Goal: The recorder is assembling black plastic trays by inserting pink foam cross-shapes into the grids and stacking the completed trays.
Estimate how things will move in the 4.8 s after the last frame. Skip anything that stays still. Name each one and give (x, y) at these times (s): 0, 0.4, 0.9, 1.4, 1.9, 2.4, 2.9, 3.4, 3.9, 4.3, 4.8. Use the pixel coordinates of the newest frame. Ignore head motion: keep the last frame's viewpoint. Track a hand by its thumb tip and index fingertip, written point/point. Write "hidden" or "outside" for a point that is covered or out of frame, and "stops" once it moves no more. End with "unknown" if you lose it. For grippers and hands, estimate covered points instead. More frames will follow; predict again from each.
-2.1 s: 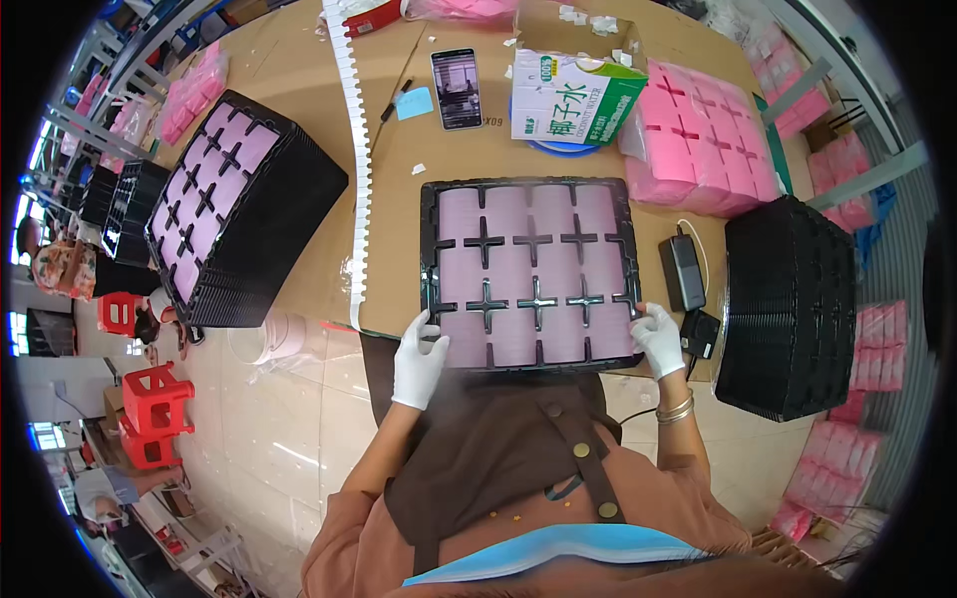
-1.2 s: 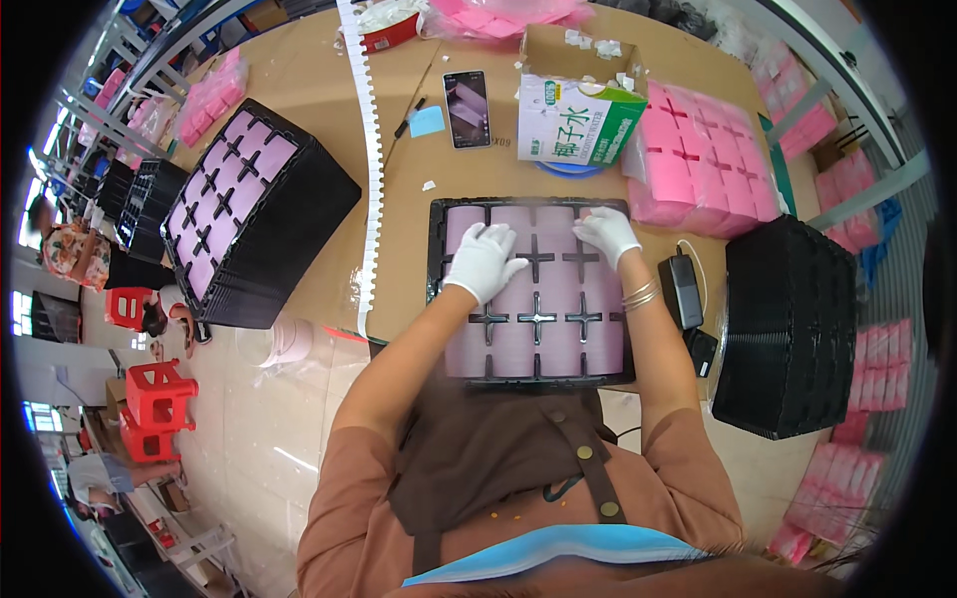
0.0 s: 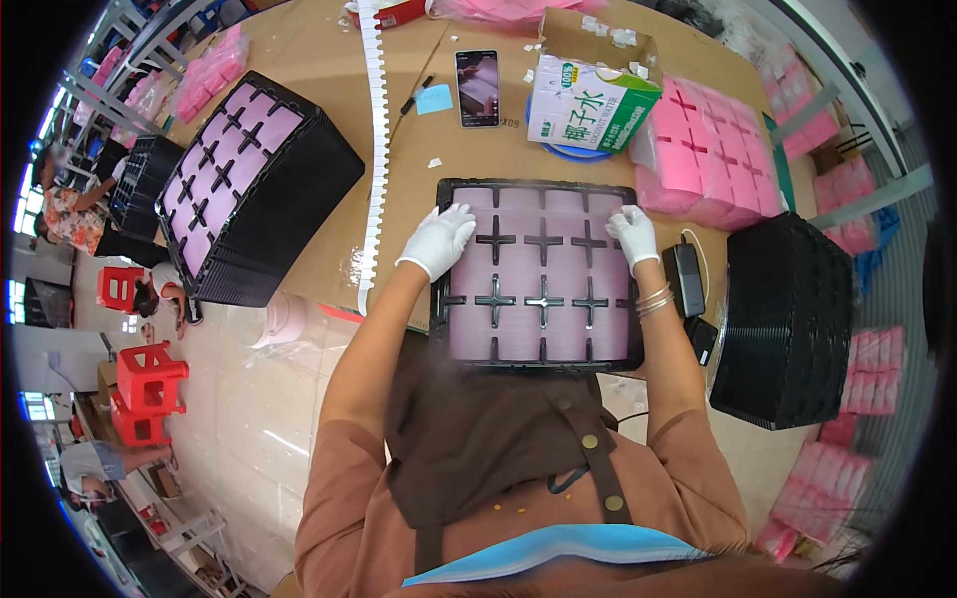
black plastic tray with pink foam: (538, 275) (538, 275) (538, 275) (538, 275) (538, 275) (538, 275) (538, 275) (539, 281) (504, 273) (226, 174) (242, 157)
left hand: (474, 233)/(475, 215) (522, 280)/(521, 256) (503, 296)/(504, 280) (517, 319)/(499, 282) (507, 351)/(511, 330) (484, 372)/(477, 338) (464, 374)/(464, 346) (438, 347)/(422, 330) (408, 356)/(396, 341) (169, 311)/(159, 288) (196, 252)/(196, 251)
right hand: (613, 213)/(612, 211) (566, 259)/(568, 249) (598, 266)/(593, 264) (571, 323)/(589, 278) (577, 344)/(589, 318) (603, 336)/(602, 326) (599, 387)/(608, 354) (644, 343)/(655, 339) (799, 371)/(818, 368) (788, 391)/(791, 393) (810, 392)/(803, 385)

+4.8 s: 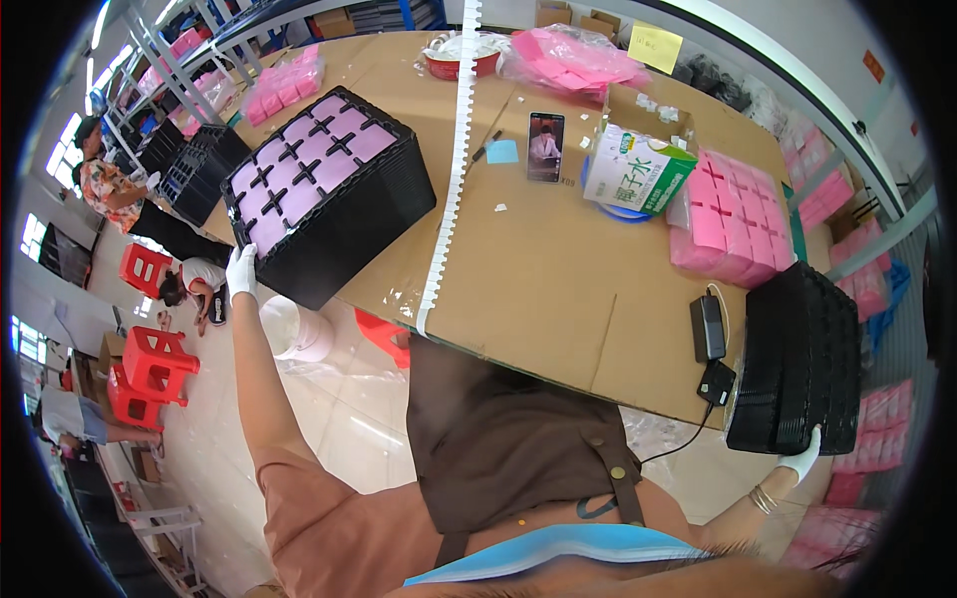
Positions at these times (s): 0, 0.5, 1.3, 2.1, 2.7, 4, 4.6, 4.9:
black plastic tray: (815, 359) (812, 353) (569, 305) (558, 299) stops
long white strip of adhesive tabs: (458, 164) (458, 164) (458, 164) (458, 164) (458, 164) (434, 206) (455, 202) (424, 197)
left hand: (252, 243)/(249, 244) (368, 258)/(348, 237) (469, 359)/(458, 334) (384, 391)/(378, 384) (362, 328)/(393, 310) (443, 337)/(428, 332) (434, 315)/(447, 318) (437, 308)/(443, 311)
right hand: (818, 428)/(812, 424) (809, 445)/(811, 435) (669, 363)/(666, 338) (496, 199)/(501, 193) (647, 138)/(653, 122) (502, 337)/(496, 339) (464, 345)/(466, 343) (479, 323)/(481, 322)

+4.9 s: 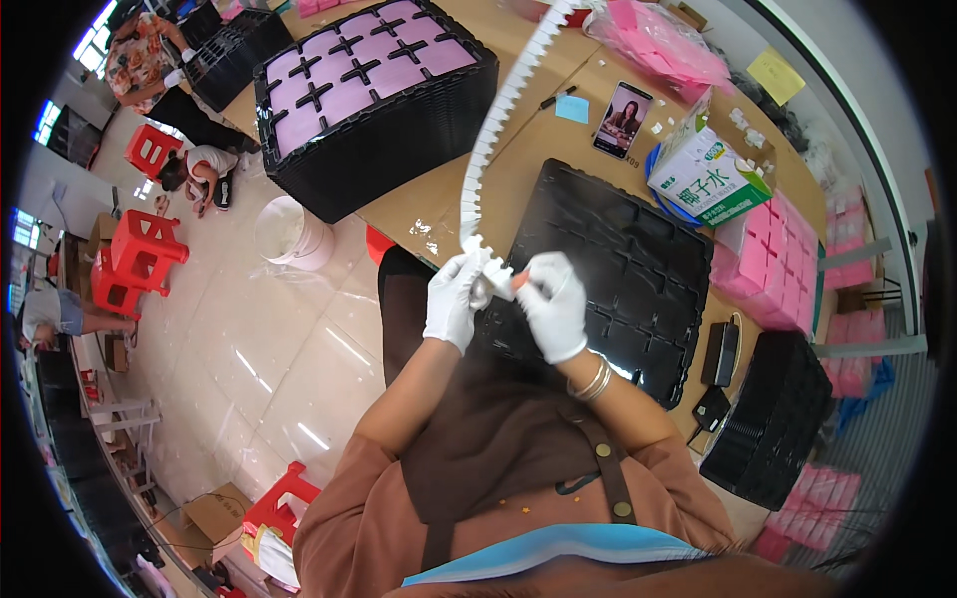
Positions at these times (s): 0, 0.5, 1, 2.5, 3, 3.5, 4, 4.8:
long white strip of adhesive tabs: (490, 132) (527, 124) (505, 127) (503, 123) (513, 132) (476, 137) (500, 140) (514, 134)
left hand: (476, 254)/(480, 259) (447, 243)/(454, 247) (425, 237)/(439, 252) (438, 247)/(450, 264) (471, 256)/(484, 261) (461, 250)/(469, 259) (476, 256)/(487, 267) (472, 255)/(480, 261)
right hand: (521, 284)/(523, 284) (581, 194)/(582, 195) (724, 127)/(723, 126) (578, 188)/(586, 179) (504, 289)/(504, 285) (536, 317)/(541, 309) (508, 291)/(508, 285) (686, 256)/(691, 252)

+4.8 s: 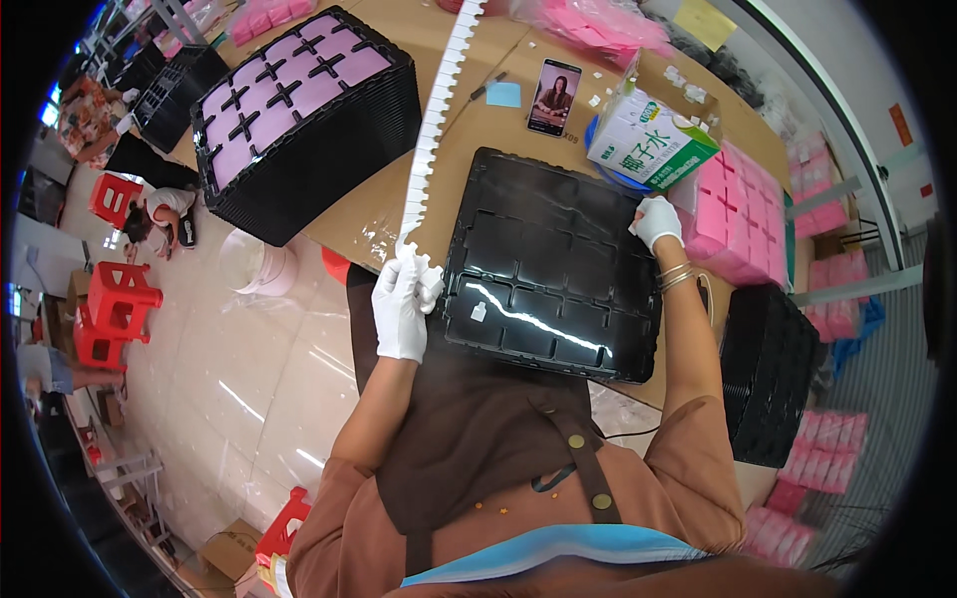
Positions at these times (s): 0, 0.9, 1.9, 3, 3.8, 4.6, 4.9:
long white strip of adhesive tabs: (431, 132) (434, 136) (432, 143) (420, 126) (367, 170) (409, 125) (411, 109)
left hand: (407, 258)/(415, 263) (438, 257)/(450, 262) (403, 260)/(414, 264) (418, 261)/(428, 266) (408, 264)/(422, 270) (405, 260)/(416, 264) (378, 262)/(368, 254)
right hand: (638, 223)/(643, 219) (526, 305)/(533, 303) (633, 353)/(635, 349) (646, 227)/(644, 229) (492, 306)/(494, 308) (702, 94)/(703, 86) (723, 198)/(729, 197)

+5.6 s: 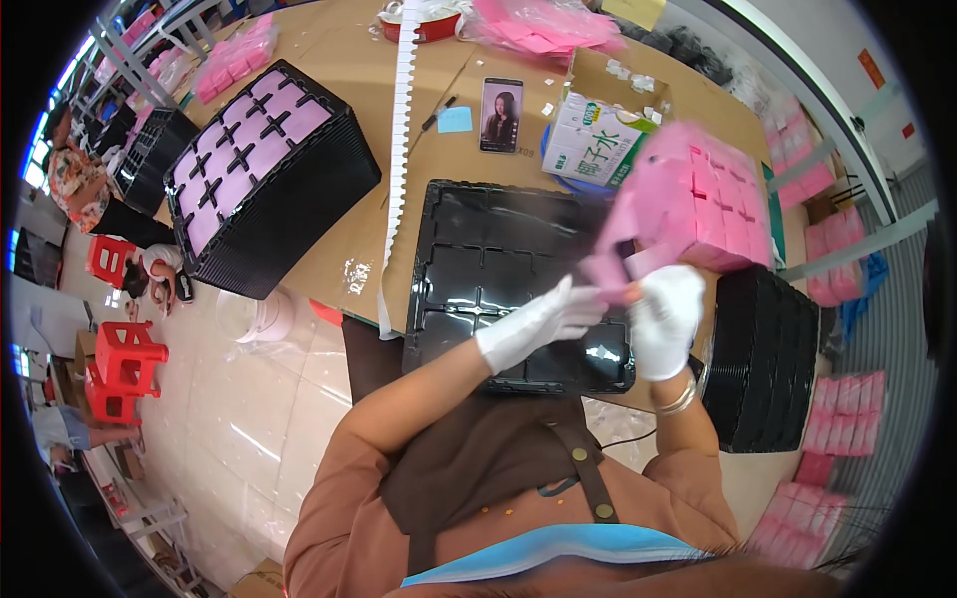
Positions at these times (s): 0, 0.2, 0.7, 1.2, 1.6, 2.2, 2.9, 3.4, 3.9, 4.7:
pink foam sheet with cross cutouts: (643, 217) (586, 236) (539, 269) (529, 289) stops
left hand: (562, 273)/(598, 288) (551, 267)/(559, 273) (464, 300)/(457, 290) (448, 340)/(420, 300) (446, 335)/(422, 296) (461, 288)/(452, 258) (500, 256)/(484, 219) (464, 315)/(470, 287) (446, 351)/(452, 305) (424, 336)/(409, 314)
right hand: (636, 291)/(641, 292) (618, 299)/(626, 285) (621, 296)/(631, 287) (610, 328)/(620, 328) (613, 311)/(621, 320) (629, 259)/(627, 255) (597, 220)/(596, 215) (602, 289)/(600, 284) (615, 362)/(628, 316) (638, 334)/(643, 332)

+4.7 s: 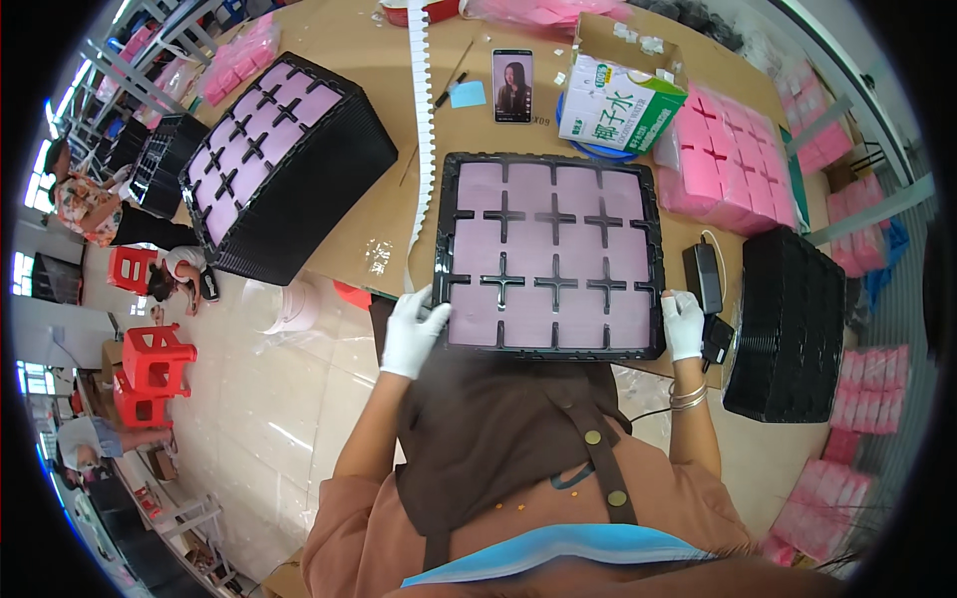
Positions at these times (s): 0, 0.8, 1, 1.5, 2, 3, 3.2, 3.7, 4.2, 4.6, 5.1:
black plastic tray: (550, 256) (553, 257) (551, 258) (554, 254) (322, 125) (258, 146) stops
pink foam sheet with cross cutouts: (552, 256) (553, 257) (553, 258) (554, 254) (322, 125) (258, 146) stops
long white strip of adhesive tabs: (426, 142) (426, 142) (426, 142) (426, 142) (426, 142) (418, 128) (432, 127) (345, 166) (360, 156) (349, 151) (364, 163)
small white adhesive tab: hidden hidden hidden hidden hidden hidden hidden hidden (421, 297) (483, 192) (471, 193)
left hand: (448, 312)/(433, 291) (486, 242)/(475, 206) (459, 297)/(433, 264) (458, 303)/(427, 270) (242, 249)/(227, 228) (415, 217)/(403, 209) (432, 258)/(415, 252) (391, 259)/(396, 263) (399, 249)/(409, 253) (388, 252)/(397, 257) (403, 255)/(417, 258)
right hand: (664, 298)/(669, 295) (640, 225)/(649, 210) (656, 273)/(666, 267) (669, 266)/(676, 262) (675, 262)/(664, 233) (572, 305)/(568, 292) (588, 310)/(583, 300) (451, 287)/(447, 275) (447, 296)/(449, 292) (491, 187)/(497, 176) (445, 270)/(447, 267)

